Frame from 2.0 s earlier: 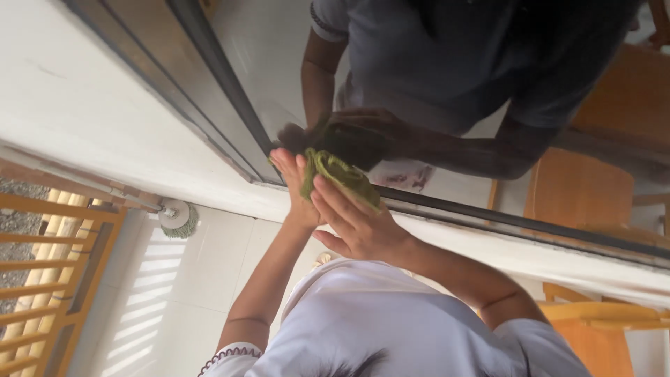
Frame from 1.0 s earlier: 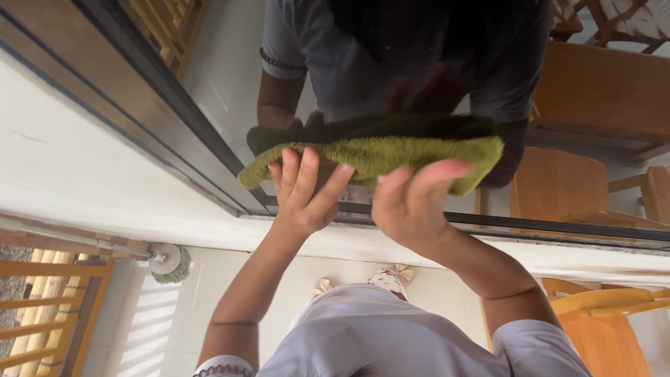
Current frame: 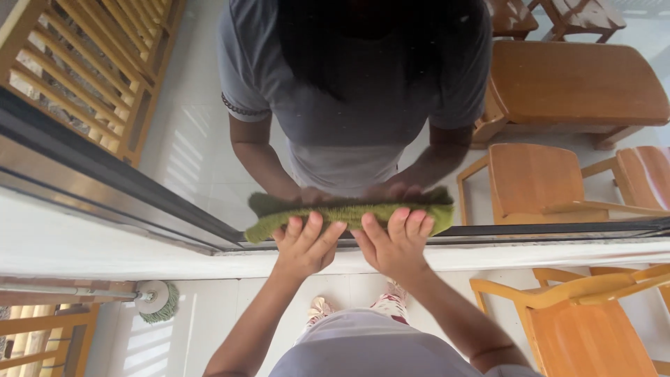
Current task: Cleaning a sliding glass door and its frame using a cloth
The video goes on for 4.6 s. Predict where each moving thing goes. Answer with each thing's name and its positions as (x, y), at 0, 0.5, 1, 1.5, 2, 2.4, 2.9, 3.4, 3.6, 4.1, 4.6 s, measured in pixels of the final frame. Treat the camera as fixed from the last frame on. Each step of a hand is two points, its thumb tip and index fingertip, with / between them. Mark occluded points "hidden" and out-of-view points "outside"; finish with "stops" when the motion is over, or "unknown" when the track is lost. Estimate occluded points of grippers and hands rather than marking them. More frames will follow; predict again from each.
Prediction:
green cloth: (351, 218) (399, 198) (442, 216) (555, 195) (513, 222) (559, 208) (580, 206) outside outside (622, 209) (667, 192)
left hand: (333, 236)/(344, 225) (385, 224)/(393, 204) (434, 238)/(450, 220) (529, 219)/(558, 200) (503, 239)/(522, 224) (564, 224)/(586, 208) (582, 227)/(602, 211) (658, 211)/outside outside (617, 229)/(632, 203) outside/(669, 192)
right hand: (357, 235)/(363, 212) (410, 224)/(414, 194) (451, 229)/(458, 215) (569, 216)/(607, 191) (513, 250)/(538, 228) (547, 250)/(583, 211) (567, 236)/(618, 210) outside outside (611, 233)/(661, 202) (654, 227)/outside

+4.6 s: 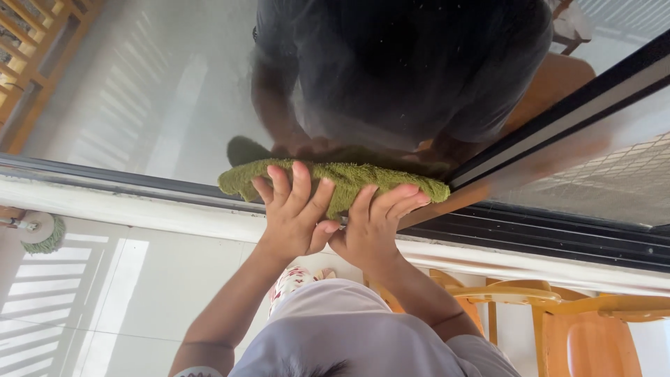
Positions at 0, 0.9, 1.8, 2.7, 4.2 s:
green cloth: (335, 183) (312, 194) (283, 184) (185, 67) outside
left hand: (335, 230)/(330, 182) (292, 203)/(294, 190) (262, 199)/(272, 184) (184, 176)/(166, 142) outside
right hand: (331, 221)/(368, 183) (319, 224)/(349, 199) (277, 206)/(328, 185) (73, 107)/outside outside

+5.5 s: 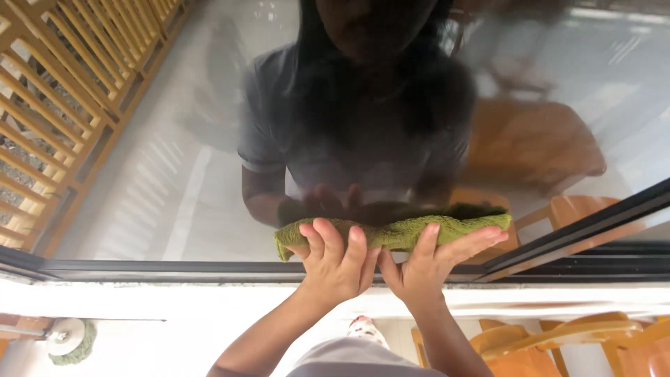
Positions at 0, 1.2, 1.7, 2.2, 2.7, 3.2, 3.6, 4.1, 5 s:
green cloth: (389, 235) (404, 260) (422, 249) (444, 251) (431, 267) (512, 292) (484, 277) (560, 269) (569, 268)
left hand: (376, 252)/(351, 230) (391, 281)/(388, 264) (401, 279)/(392, 252) (415, 283)/(416, 264) (409, 277)/(412, 274) (500, 296)/(509, 300) (455, 282)/(455, 286) (534, 279)/(544, 273) (546, 279)/(556, 288)
right hand: (379, 250)/(433, 229) (405, 282)/(440, 252) (420, 267)/(483, 242) (462, 263)/(524, 237) (464, 274)/(489, 261) (541, 311)/(554, 309) (520, 287)/(548, 268) (582, 267)/(622, 239) (590, 269)/(621, 238)

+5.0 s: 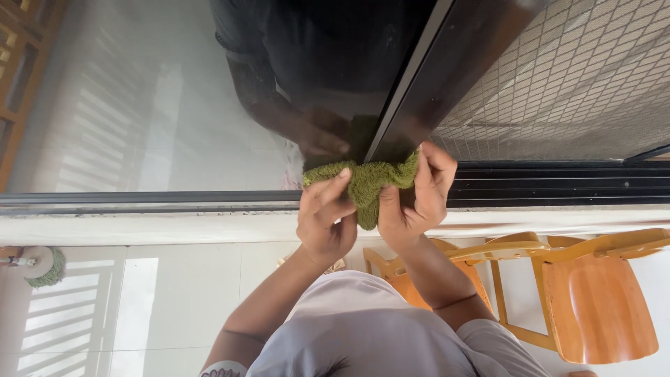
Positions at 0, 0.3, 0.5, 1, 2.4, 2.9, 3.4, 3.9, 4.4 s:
green cloth: (365, 183) (362, 190) (358, 196) (345, 170) (310, 205) (295, 209) (266, 196) (297, 199) (256, 201)
left hand: (346, 195)/(352, 205) (347, 203)/(355, 209) (342, 205)/(348, 217) (318, 203)/(328, 199) (271, 226)/(281, 224) (255, 226)/(265, 222) (227, 204)/(241, 199) (259, 208)/(279, 198) (213, 211)/(233, 208)
right hand: (385, 184)/(419, 149) (381, 193)/(406, 161) (378, 199)/(394, 174) (348, 180)/(340, 167) (320, 208)/(332, 199) (321, 203)/(329, 197) (283, 205)/(289, 197) (312, 210)/(324, 193) (253, 217)/(271, 194)

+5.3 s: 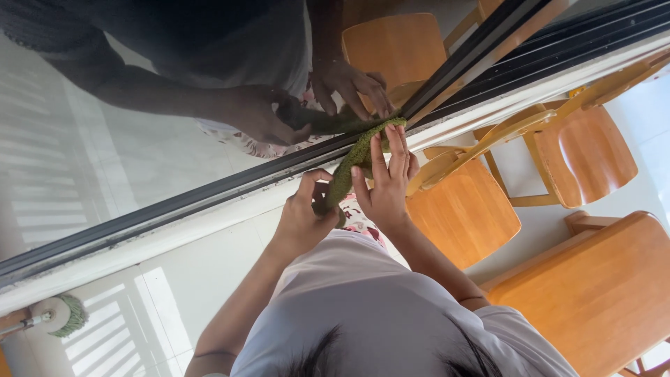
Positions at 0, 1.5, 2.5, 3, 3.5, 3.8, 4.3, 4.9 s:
green cloth: (352, 162) (325, 153) (295, 167) (324, 162) (344, 158) (354, 153) (293, 174) (189, 221)
left hand: (333, 211)/(327, 179) (317, 183)/(326, 162) (302, 188)/(297, 169) (325, 187)/(336, 169) (341, 189)/(348, 165) (349, 176)/(365, 157) (292, 195)/(299, 181) (170, 249)/(168, 237)
right hand: (354, 167)/(372, 137) (333, 168)/(355, 137) (321, 173)/(323, 151) (342, 166)/(357, 149) (359, 162)/(371, 150) (366, 159)/(376, 150) (314, 191)/(316, 173) (211, 248)/(215, 210)

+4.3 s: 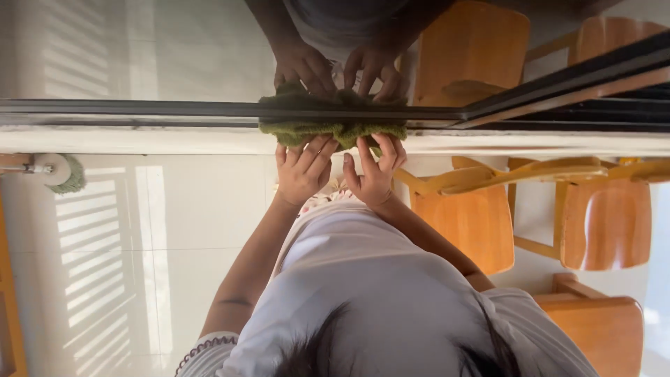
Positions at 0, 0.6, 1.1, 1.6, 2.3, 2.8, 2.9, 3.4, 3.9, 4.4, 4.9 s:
green cloth: (334, 132) (216, 138) (81, 123) (23, 102) outside (95, 105) (81, 99) (130, 90) (191, 86) (254, 92) (289, 95)
left hand: (325, 152)/(337, 141) (190, 157)/(193, 145) (82, 146)/(44, 122) (15, 112)/outside outside (92, 138)/(52, 110) (85, 139)/(48, 107) (133, 131)/(121, 101) (194, 137)/(177, 97) (243, 129)/(236, 106) (259, 118)/(257, 105)
right hand: (347, 156)/(357, 140) (227, 172)/(244, 137) (105, 163)/(99, 118) (45, 136)/(50, 104) (27, 127)/(63, 95) (100, 131)/(136, 102) (93, 130)/(123, 97) (150, 107)/(169, 83) (214, 108)/(253, 65) (270, 113)/(316, 72) (314, 123)/(345, 86)

